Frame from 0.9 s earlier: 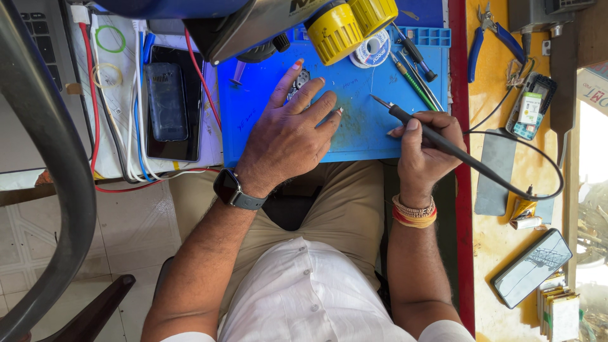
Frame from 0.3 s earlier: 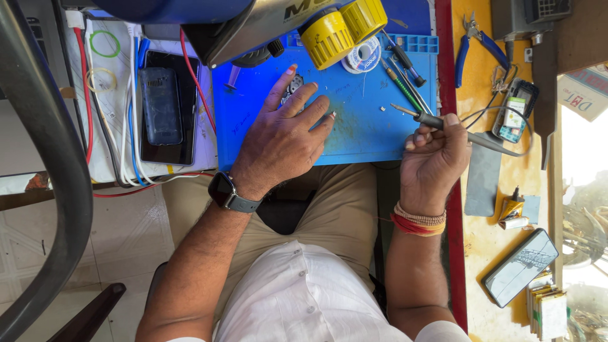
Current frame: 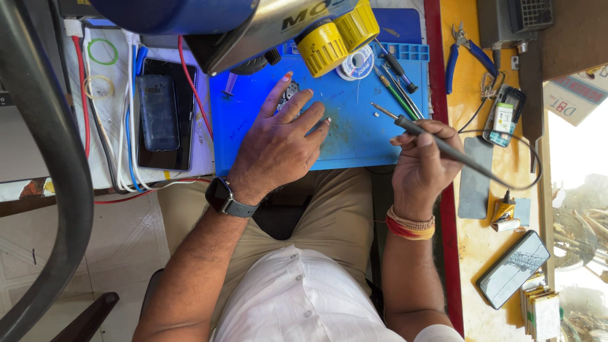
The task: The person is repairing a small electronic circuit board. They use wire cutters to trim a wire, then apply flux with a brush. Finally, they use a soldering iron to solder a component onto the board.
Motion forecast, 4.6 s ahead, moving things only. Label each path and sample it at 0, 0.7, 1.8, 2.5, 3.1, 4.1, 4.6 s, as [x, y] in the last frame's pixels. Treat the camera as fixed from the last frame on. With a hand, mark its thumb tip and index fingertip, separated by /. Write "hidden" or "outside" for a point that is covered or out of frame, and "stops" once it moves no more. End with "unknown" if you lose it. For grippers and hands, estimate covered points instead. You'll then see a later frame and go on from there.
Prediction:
black soldering iron: [432, 142] [414, 147] [379, 169] stops
right hand: [429, 134]/[428, 126] [410, 146]/[409, 133] [360, 156]/[375, 154] [361, 154]/[373, 152] [360, 156]/[372, 156] stops

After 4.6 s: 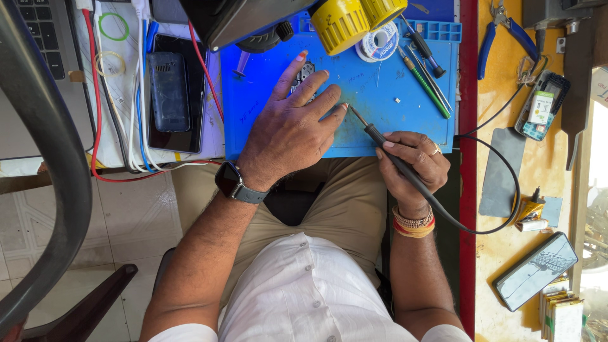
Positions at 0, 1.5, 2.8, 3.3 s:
black soldering iron: [393, 158] [411, 156] [394, 160] [394, 160]
right hand: [378, 146]/[390, 145] [391, 153]/[408, 141] [381, 146]/[387, 144] [380, 147]/[386, 145]

